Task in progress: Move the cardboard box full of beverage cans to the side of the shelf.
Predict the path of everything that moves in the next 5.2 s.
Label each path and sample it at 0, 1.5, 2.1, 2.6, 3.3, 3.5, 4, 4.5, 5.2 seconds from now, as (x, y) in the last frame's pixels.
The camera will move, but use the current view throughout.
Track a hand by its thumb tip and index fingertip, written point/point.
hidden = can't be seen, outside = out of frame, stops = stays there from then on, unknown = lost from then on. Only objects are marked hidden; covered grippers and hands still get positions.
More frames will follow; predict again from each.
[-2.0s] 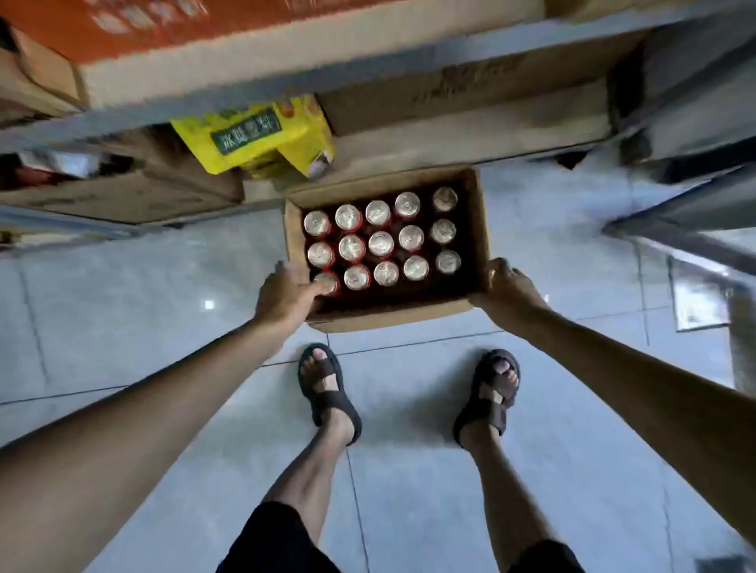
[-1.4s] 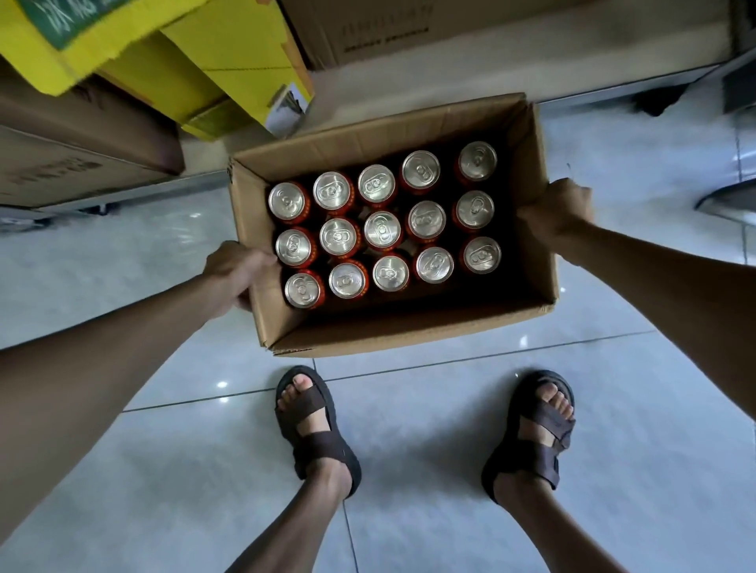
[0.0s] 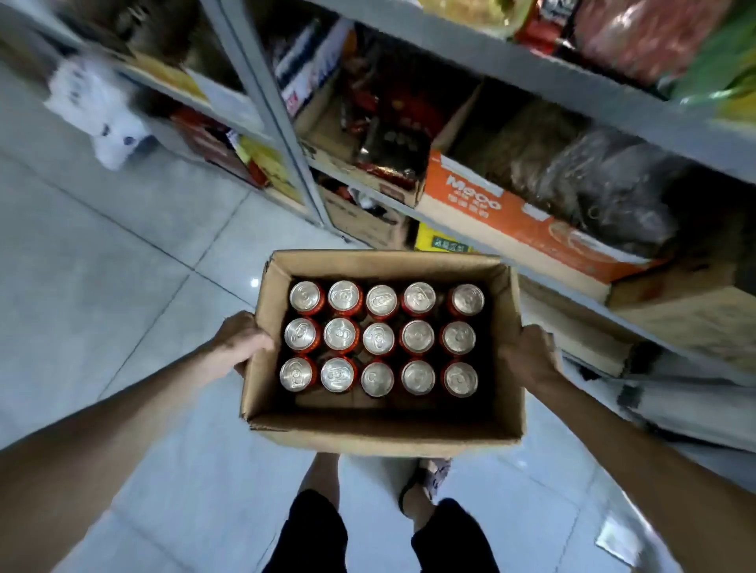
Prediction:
open cardboard box of cans: (383, 350) outside outside outside outside outside outside outside outside
left hand: (270, 343)/(268, 338) outside outside outside outside outside outside outside outside
right hand: (506, 352)/(513, 357) outside outside outside outside outside outside outside outside

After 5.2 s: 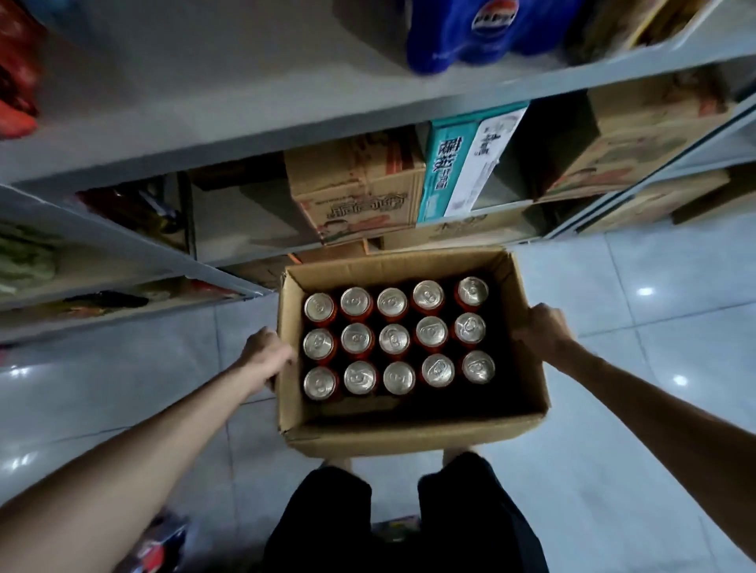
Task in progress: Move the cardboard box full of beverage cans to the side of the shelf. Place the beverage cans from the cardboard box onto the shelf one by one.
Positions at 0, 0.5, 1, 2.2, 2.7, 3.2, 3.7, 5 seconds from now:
open cardboard box of cans: (408, 350) (384, 332) (379, 308) (366, 304) stops
red beverage can: (360, 378) (360, 378) (360, 378) (360, 378) (358, 331) (358, 333) (374, 305) outside
left hand: (297, 355)/(286, 347) (317, 348)/(307, 345) (326, 322)/(315, 317) (316, 323)/(317, 321) (324, 319)/(324, 318) (324, 321)/(319, 320) (357, 318)/(362, 289) (187, 27)/outside
right hand: (520, 336)/(531, 338) (454, 331)/(457, 332) (431, 304)/(435, 304) (388, 333)/(387, 337) (358, 330)/(362, 318) (355, 328)/(363, 321) (373, 309)/(385, 296) outside

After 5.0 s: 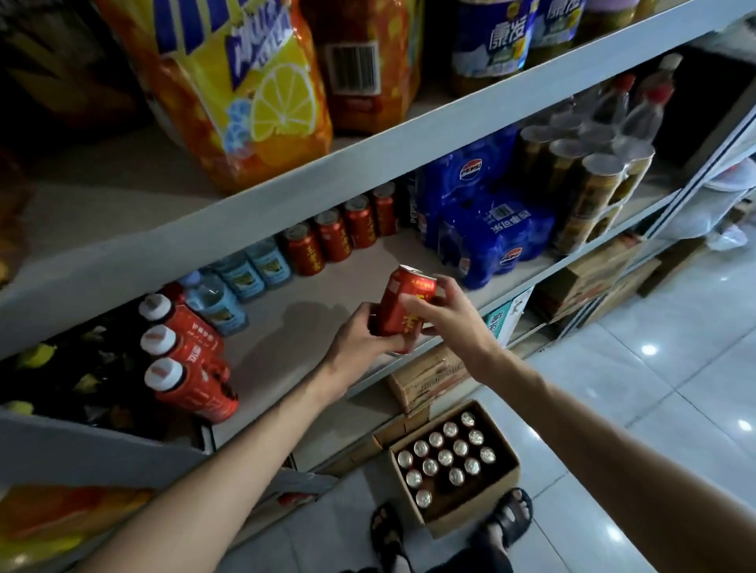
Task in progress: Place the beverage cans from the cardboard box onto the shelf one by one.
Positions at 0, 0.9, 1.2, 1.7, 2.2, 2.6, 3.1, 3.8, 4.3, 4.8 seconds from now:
red beverage can: (404, 302) (398, 237) (398, 237) (395, 221) (393, 215) (394, 217) (398, 223) stops
left hand: (417, 338)/(398, 309) (391, 357)/(372, 295) (395, 359)/(374, 295) (395, 364)/(375, 296) (394, 363)/(374, 296) (394, 362)/(374, 297) (397, 364)/(376, 299) (460, 474)/(461, 476) (408, 473)/(402, 474) (398, 473)/(394, 469)
right hand: (399, 299)/(419, 280) (396, 239)/(410, 218) (400, 250)/(410, 222) (395, 238)/(403, 215) (397, 237)/(396, 206) (400, 236)/(397, 207) (438, 289)/(436, 259) (518, 494)/(511, 486) (430, 499)/(434, 494) (421, 497)/(431, 491)

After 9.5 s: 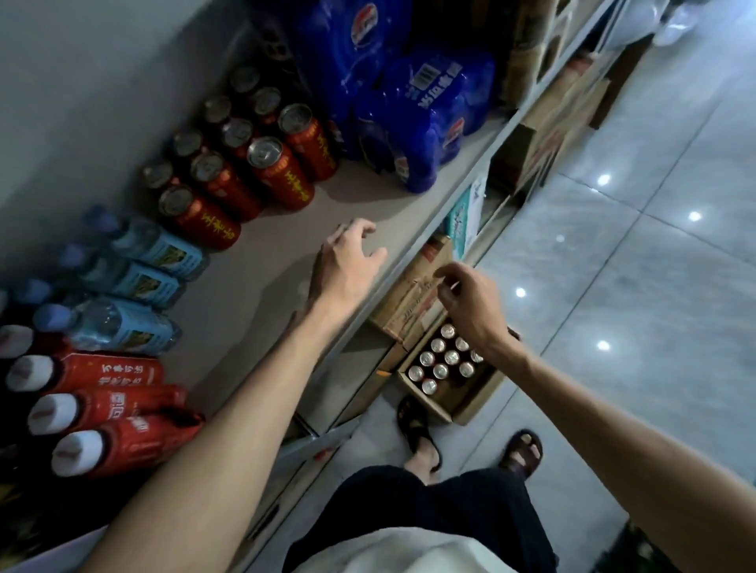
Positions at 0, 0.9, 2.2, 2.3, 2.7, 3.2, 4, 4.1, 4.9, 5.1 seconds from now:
red beverage can: (467, 369) (467, 368) (470, 365) (477, 356) (527, 294) (413, 270) (257, 224) (252, 222) (244, 205) (242, 206)
left hand: (395, 254)/(385, 233) (438, 388)/(437, 388) (452, 388)/(436, 368) (466, 382)/(452, 352) (537, 335)/(516, 295) (428, 311)/(396, 261) (320, 349)/(277, 289) (321, 349)/(278, 288) (325, 361)/(280, 291) (325, 361)/(279, 291)
right hand: (449, 294)/(443, 283) (469, 374)/(469, 366) (474, 377)/(477, 355) (482, 369)/(481, 347) (537, 291)/(526, 277) (405, 247)/(415, 240) (263, 240)/(243, 190) (261, 239)/(234, 188) (259, 207)/(226, 172) (258, 214)/(223, 170)

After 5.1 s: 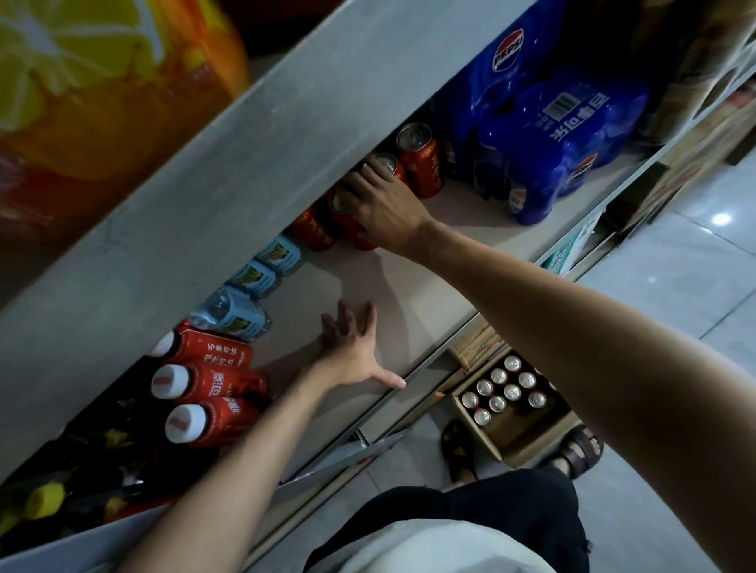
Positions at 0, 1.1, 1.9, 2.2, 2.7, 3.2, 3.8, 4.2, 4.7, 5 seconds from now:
red beverage can: (536, 399) (536, 399) (536, 399) (537, 400) (540, 400) (623, 362) (559, 294) (393, 277) (333, 249) (330, 249)
left hand: (403, 382)/(368, 302) (420, 366)/(380, 291) (529, 414)/(525, 412) (502, 416)/(495, 420) (501, 422)/(477, 406) (630, 392)/(604, 342) (581, 325)/(558, 292) (413, 324)/(378, 283) (396, 385)/(345, 319) (397, 386)/(346, 319)
right hand: (363, 226)/(340, 181) (415, 238)/(412, 199) (572, 434)/(575, 420) (531, 411)/(545, 393) (531, 404)/(546, 398) (655, 366)/(636, 352) (596, 261)/(567, 252) (385, 289)/(367, 221) (333, 266)/(307, 206) (333, 263)/(302, 212)

